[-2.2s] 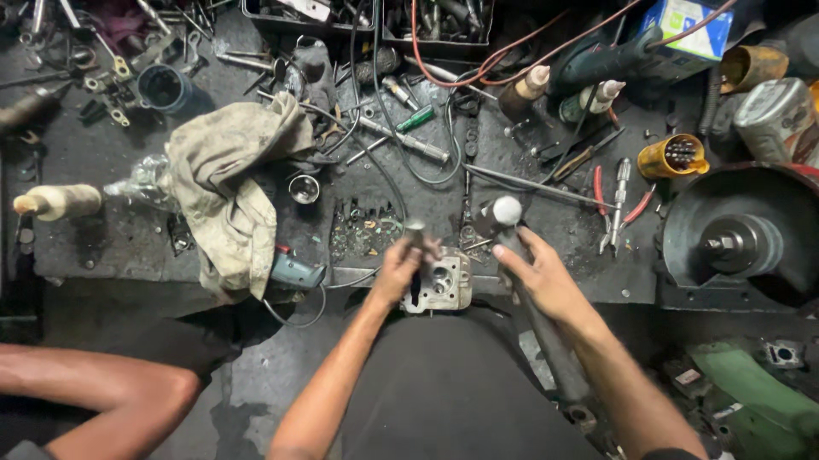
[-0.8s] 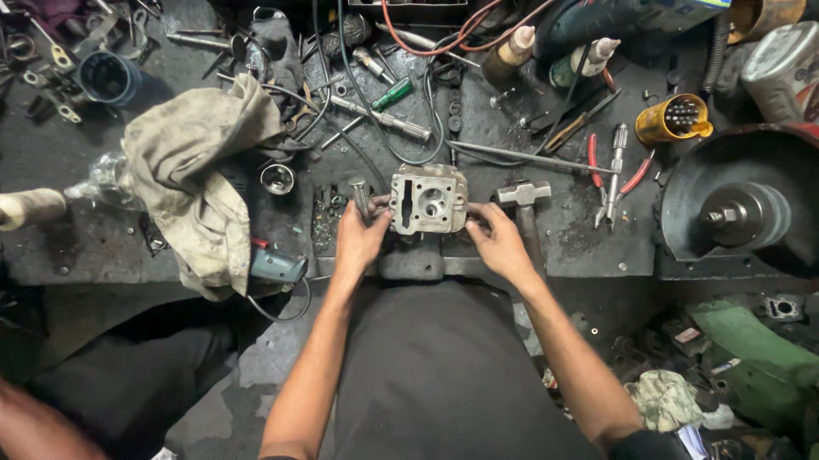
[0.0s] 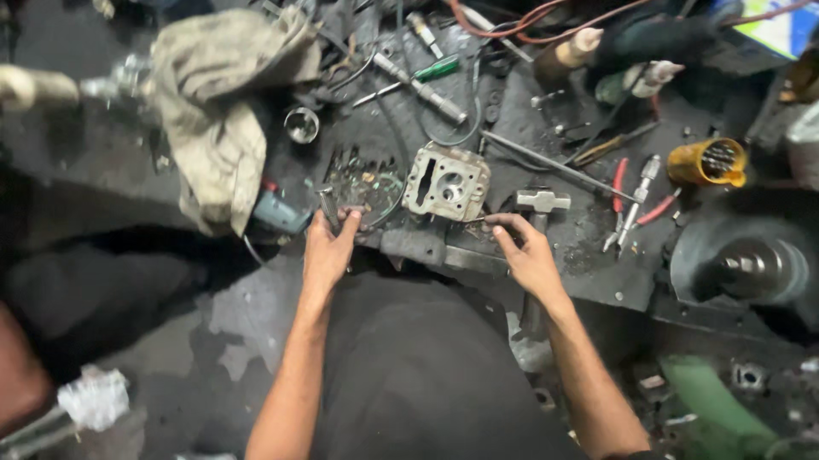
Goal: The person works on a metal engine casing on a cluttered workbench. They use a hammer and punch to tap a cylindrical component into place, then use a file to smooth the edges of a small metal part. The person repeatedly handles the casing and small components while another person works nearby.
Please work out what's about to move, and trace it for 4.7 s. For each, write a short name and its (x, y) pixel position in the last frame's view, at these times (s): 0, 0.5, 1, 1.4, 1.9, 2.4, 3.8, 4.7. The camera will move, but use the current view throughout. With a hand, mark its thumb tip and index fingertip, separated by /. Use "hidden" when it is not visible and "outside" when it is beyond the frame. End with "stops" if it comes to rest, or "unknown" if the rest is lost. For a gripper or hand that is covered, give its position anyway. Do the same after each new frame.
steel punch: (329, 210) (352, 370) (376, 436) (406, 438) hidden hidden (394, 367) (472, 201)
small cylindrical metal part: hidden hidden hidden hidden hidden hidden (478, 384) (544, 227)
left hand: (355, 213)/(349, 212) (370, 370)/(357, 373) (398, 443)/(386, 443) (414, 458)/(411, 446) (411, 423)/(409, 415) (411, 390)/(408, 385) (412, 367)/(402, 359) (469, 217)/(466, 193)
right hand: (494, 229)/(488, 219) (463, 308)/(455, 302) (476, 360)/(472, 342) (454, 374)/(456, 363) (292, 321)/(290, 315) (299, 318)/(294, 307) (465, 391)/(469, 378) (544, 238)/(546, 227)

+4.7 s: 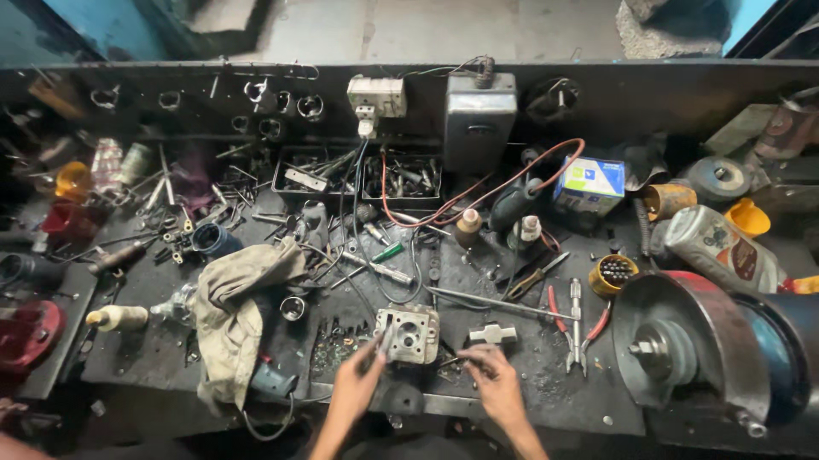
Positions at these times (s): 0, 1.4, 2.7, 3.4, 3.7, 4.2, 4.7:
steel punch: (385, 342) hidden (65, 360) hidden hidden hidden hidden
small cylindrical metal part: (463, 355) (349, 340) (69, 366) (143, 376) (170, 379) (208, 384) (190, 356)
dirty beige rag: (233, 313) (233, 313) (318, 275) (284, 250) stops
flat hand file: hidden hidden hidden hidden hidden (217, 205) (263, 367)
left hand: (383, 358)/(380, 337) (310, 338)/(317, 324) (22, 359)/(29, 336) outside/(35, 334) outside/(23, 325) (195, 376)/(208, 376) (181, 343)/(192, 346)
right hand: (467, 366)/(465, 355) (364, 348)/(371, 347) (202, 260)/(201, 221) (178, 217)/(170, 216) (194, 213)/(204, 210) (203, 206)/(216, 210) (256, 368)/(263, 363)

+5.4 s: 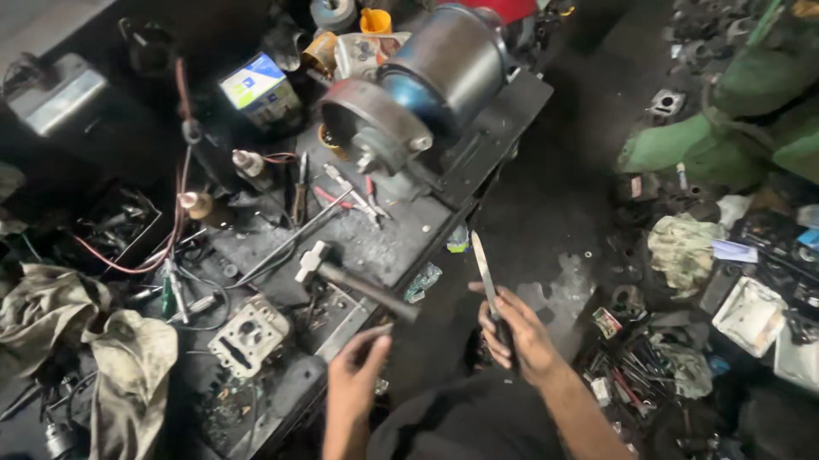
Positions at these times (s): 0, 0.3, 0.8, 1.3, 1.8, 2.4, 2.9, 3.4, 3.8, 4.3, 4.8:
small cylindrical metal part: (385, 330) (446, 267) (426, 262) (432, 266) (438, 262) (438, 264) (441, 270) stops
flat hand file: (490, 291) (525, 259) (463, 272) (450, 267) (487, 255) (478, 261) (489, 258) (460, 266) (459, 269) (472, 258) (464, 262)
left hand: (385, 344)/(385, 335) (448, 272)/(440, 266) (429, 263)/(424, 255) (433, 270)/(426, 265) (434, 274)/(429, 267) (436, 275)/(428, 270) (438, 278)/(430, 271) stops
right hand: (495, 300)/(471, 287) (536, 276)/(520, 257) (478, 295)/(471, 266) (455, 282)/(455, 261) (470, 282)/(478, 264) (472, 281)/(480, 272) (471, 286)/(480, 278) (462, 289)/(466, 281) (460, 289)/(464, 283) (461, 287)/(465, 279) (466, 285)/(471, 280)

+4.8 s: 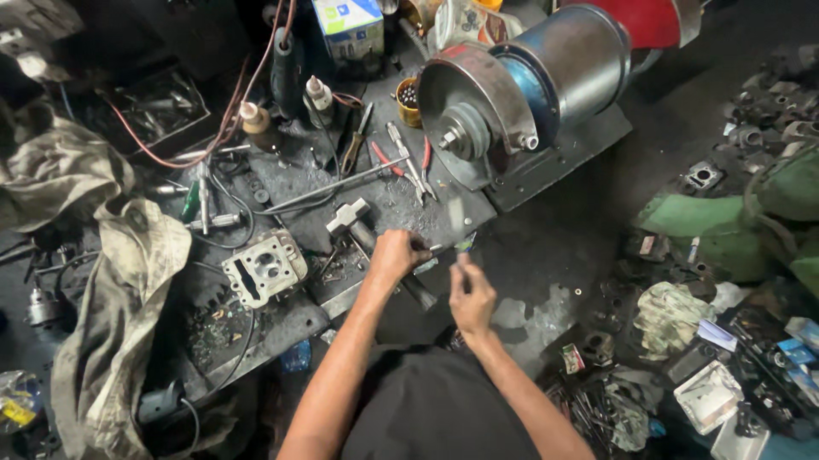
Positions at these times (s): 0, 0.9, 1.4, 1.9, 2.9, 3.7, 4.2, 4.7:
flat hand file: (461, 243) (477, 254) (441, 246) (459, 252) (448, 243) (442, 246) (458, 240) (447, 246)

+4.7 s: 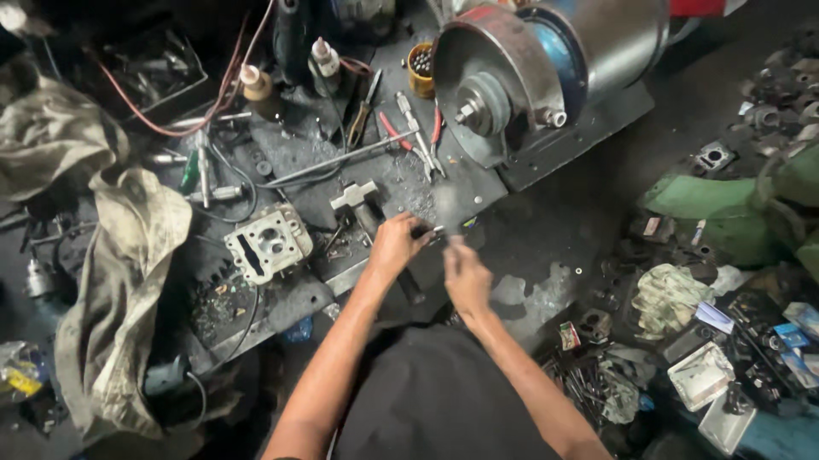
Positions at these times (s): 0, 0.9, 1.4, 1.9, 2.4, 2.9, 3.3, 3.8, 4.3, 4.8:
flat hand file: (450, 230) (456, 229) (491, 227) (440, 234) (477, 224) (459, 224) (480, 226) (451, 224) (495, 223) (448, 227)

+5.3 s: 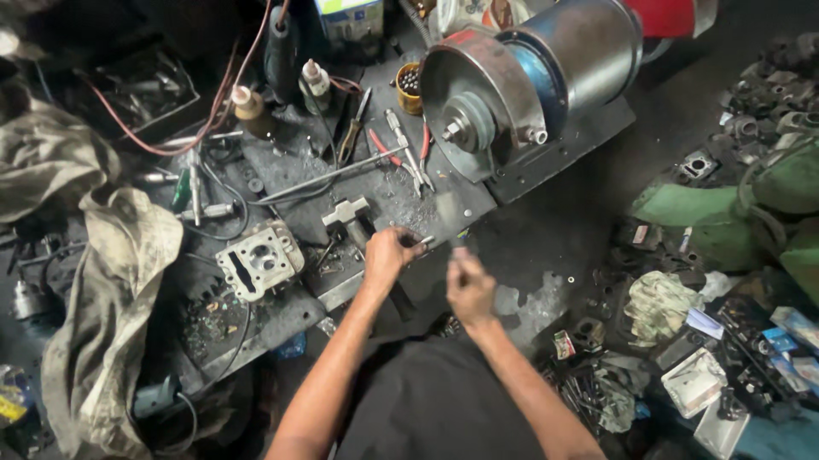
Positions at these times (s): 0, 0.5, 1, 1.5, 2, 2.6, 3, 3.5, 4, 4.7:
flat hand file: (454, 239) (472, 225) (435, 237) (431, 238) (431, 242) (445, 237) (432, 238) (471, 231) (448, 243) (430, 242)
right hand: (454, 259)/(460, 248) (462, 260)/(470, 248) (451, 262)/(457, 248) (435, 270)/(437, 255) (447, 267)/(454, 255) (447, 260)/(453, 248) (447, 262)/(451, 250) (453, 261)/(461, 246) (450, 265)/(456, 251) (434, 270)/(434, 250)

